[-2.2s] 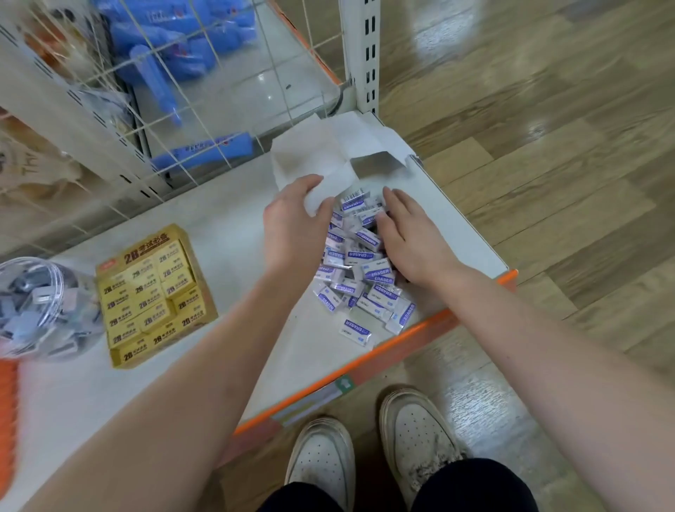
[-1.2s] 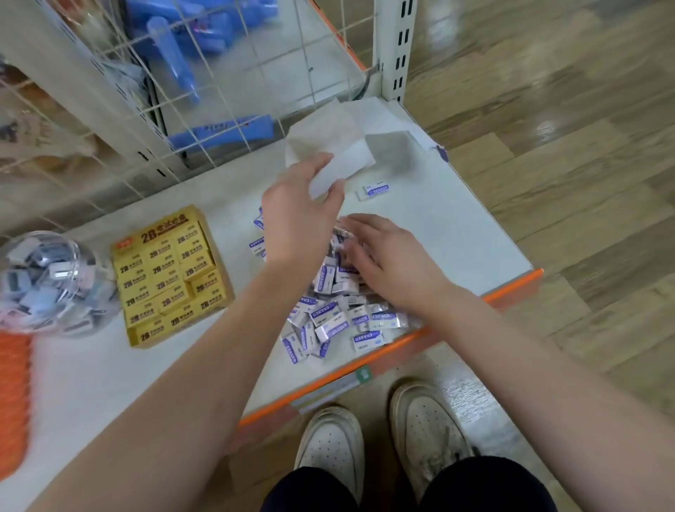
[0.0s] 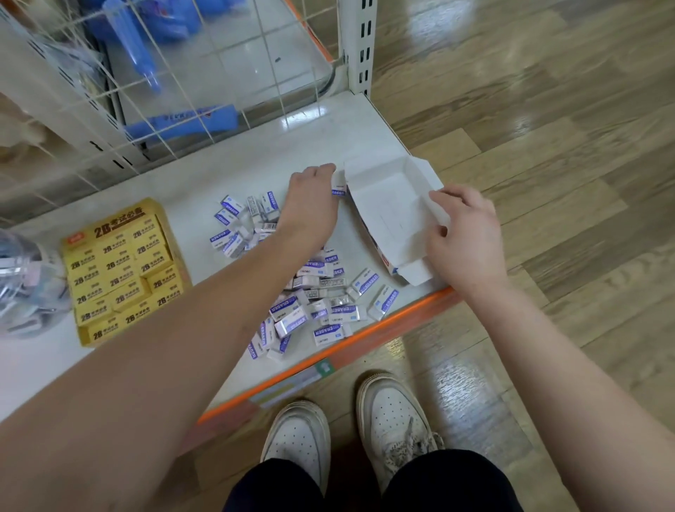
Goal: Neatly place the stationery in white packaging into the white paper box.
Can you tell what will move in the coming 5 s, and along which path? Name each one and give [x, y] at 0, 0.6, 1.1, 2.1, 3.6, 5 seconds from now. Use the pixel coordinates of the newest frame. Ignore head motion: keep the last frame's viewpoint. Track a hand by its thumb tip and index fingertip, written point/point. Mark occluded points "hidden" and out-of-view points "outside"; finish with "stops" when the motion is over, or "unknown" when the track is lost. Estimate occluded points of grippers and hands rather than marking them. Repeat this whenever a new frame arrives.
white paper box: [395, 216] [389, 206] [389, 206] [389, 206] [389, 206] [382, 207]
white eraser with purple label: [339, 187] [337, 219] [355, 231] [368, 232] [368, 234] [408, 210]
white eraser with purple label: hidden hidden hidden [317, 236] [326, 207] [346, 225]
left hand: [330, 192]/[332, 167] [328, 227]/[332, 194] [345, 237]/[344, 198] [334, 245]/[321, 217] [328, 210]/[324, 194] [345, 232]/[342, 214]
right hand: [443, 227]/[434, 190] [382, 223]/[379, 184] [362, 236]/[352, 214] [371, 237]/[369, 219] [366, 237]/[358, 216] [408, 216]/[401, 202]

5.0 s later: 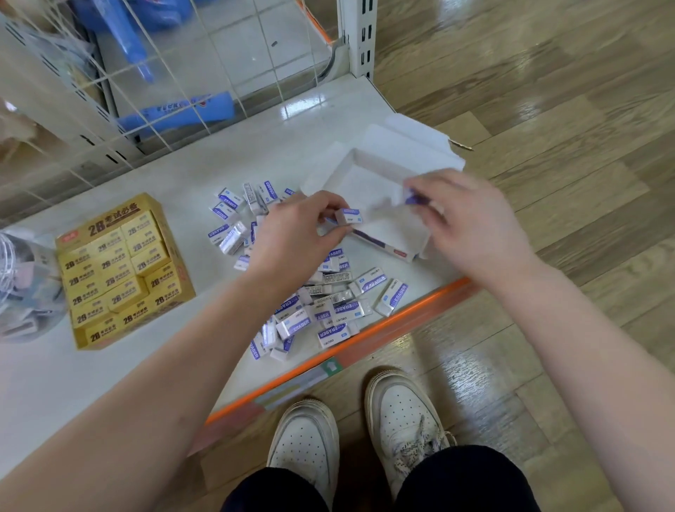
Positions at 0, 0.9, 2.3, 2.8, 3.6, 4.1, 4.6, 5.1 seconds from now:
white paper box: [388, 195] [398, 190] [397, 213] stops
white eraser with purple label: [416, 197] [441, 204] [345, 199] hidden hidden [420, 205] [399, 204] [395, 205]
white eraser with purple label: [349, 215] [361, 211] [288, 200] [352, 205] [407, 197] [378, 213] stops
left hand: [349, 224]/[345, 204] [358, 220]/[355, 205] [299, 213]/[290, 195] [347, 212]/[349, 191] [381, 190]/[388, 169] [362, 208]/[366, 201] [348, 210]/[359, 211] [354, 212]/[369, 209]
right hand: [416, 204]/[407, 189] [438, 210]/[432, 193] [360, 203]/[358, 189] [364, 215]/[360, 189] [403, 207]/[418, 179] [428, 209]/[413, 190] [407, 205]/[408, 201] [420, 210]/[400, 200]

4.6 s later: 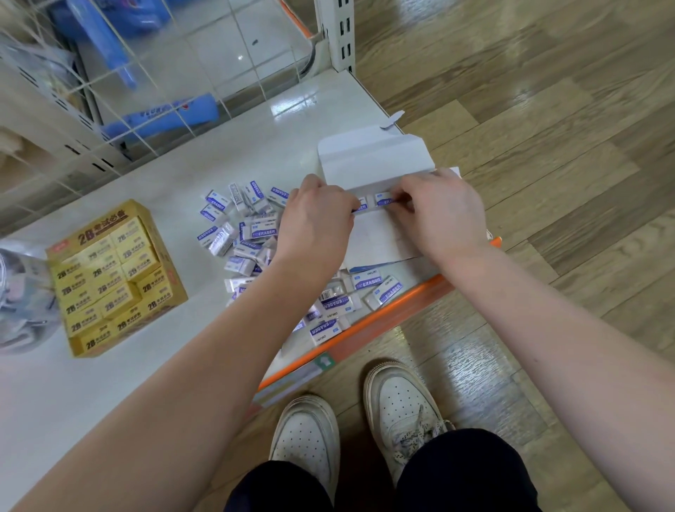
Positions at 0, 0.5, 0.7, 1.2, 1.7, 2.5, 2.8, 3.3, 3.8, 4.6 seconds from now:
white eraser with purple label: [367, 280] [367, 280] [367, 280] [369, 277] [370, 274] [363, 237] [383, 229] [404, 205] [410, 213] [426, 186]
white eraser with purple label: [385, 292] [385, 292] [385, 292] [385, 292] [385, 292] [385, 292] [385, 292] [395, 293] [366, 301] [361, 209]
left hand: [336, 206]/[347, 206] [342, 207]/[357, 203] [352, 198]/[361, 197] [378, 299]/[380, 282] [363, 280]/[365, 268] [356, 245]/[356, 184] [331, 263]/[340, 255] [396, 307]/[422, 265] [357, 308]/[397, 279] [358, 224]/[372, 189]
right hand: [394, 197]/[395, 193] [408, 202]/[387, 193] [415, 196]/[392, 192] [414, 192]/[387, 190] [416, 213]/[393, 211] [365, 243]/[359, 219] [386, 240]/[378, 220] [407, 216]/[402, 193] [410, 222]/[408, 199] [444, 189]/[430, 172]

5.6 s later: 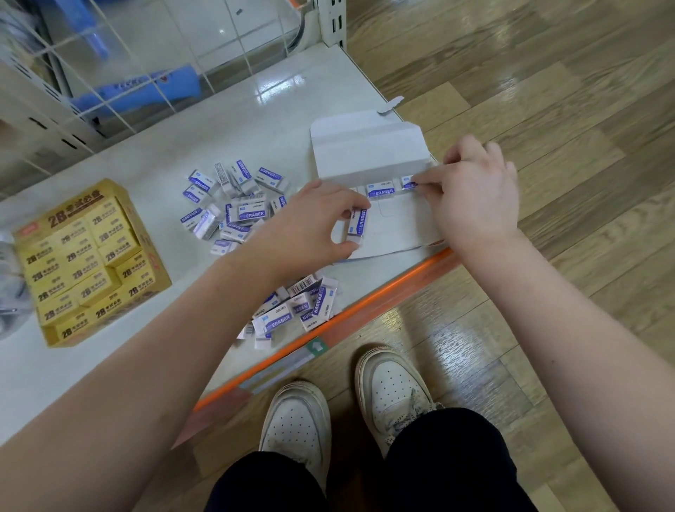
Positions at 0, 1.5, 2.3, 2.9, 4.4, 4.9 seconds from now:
white eraser with purple label: [358, 223] [358, 204] [340, 208] hidden [342, 211] [342, 211]
white eraser with purple label: hidden hidden hidden [286, 244] [356, 202] [411, 184]
white eraser with purple label: hidden hidden hidden [256, 253] [287, 204] [376, 225]
left hand: [357, 239]/[370, 200] [339, 214]/[348, 189] [330, 213]/[317, 173] [276, 266]/[276, 239] [292, 210]/[292, 193] [371, 223]/[377, 212]
right hand: [425, 178]/[417, 170] [377, 215]/[366, 197] [349, 206]/[350, 201] [302, 235]/[297, 233] [356, 216]/[348, 196] [410, 193]/[404, 177]

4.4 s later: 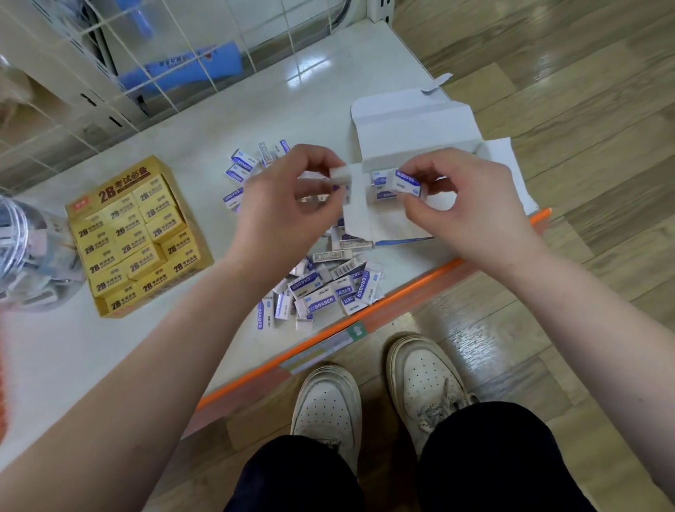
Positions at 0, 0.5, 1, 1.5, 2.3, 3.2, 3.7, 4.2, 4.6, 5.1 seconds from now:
white eraser with purple label: [405, 184] [464, 167] [450, 183] [425, 189] [431, 185] hidden hidden [424, 183] stops
white eraser with purple label: [341, 182] [422, 210] [416, 225] [416, 225] [416, 225] [414, 179] [426, 190] [469, 173] [464, 175] [462, 176]
left hand: [341, 190]/[345, 170] [415, 207]/[421, 196] [445, 189]/[428, 161] [427, 201]/[426, 172] [410, 221]/[408, 206] [412, 192]/[403, 176] [419, 173]/[423, 164] [411, 197]/[407, 181] [403, 206]/[400, 184] [399, 204]/[388, 193]
right hand: [404, 198]/[397, 177] [462, 176]/[455, 159] [446, 195]/[444, 171] [436, 180]/[432, 154] [445, 181]/[432, 173] [427, 179]/[418, 152] [430, 175]/[451, 126] [478, 172]/[458, 156] [468, 173]/[466, 163] [466, 175]/[467, 170]

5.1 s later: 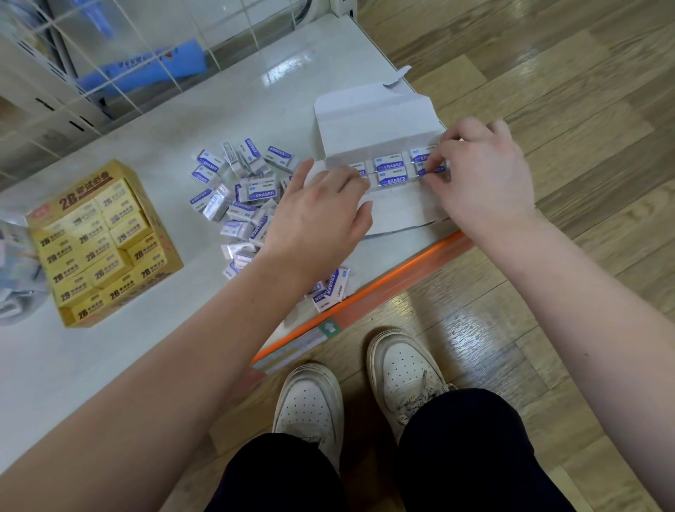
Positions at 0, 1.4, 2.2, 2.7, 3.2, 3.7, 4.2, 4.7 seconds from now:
white eraser with purple label: hidden [240, 233] [226, 229] [243, 246] [237, 229] [368, 199] [358, 204] [357, 199]
white eraser with purple label: hidden hidden [299, 217] [305, 214] [307, 198] [408, 175] [393, 195] [394, 192]
left hand: [366, 199]/[358, 188] [266, 244]/[263, 201] [261, 228]/[250, 211] [245, 256]/[252, 222] [240, 240]/[243, 220] [373, 195]/[370, 177] [352, 203]/[354, 182] [349, 197]/[349, 178]
right hand: [434, 167]/[435, 162] [286, 231]/[277, 195] [304, 231]/[277, 184] [301, 224]/[288, 190] [310, 208]/[291, 170] [426, 181]/[397, 162] [403, 193]/[391, 178] [399, 187]/[398, 176]

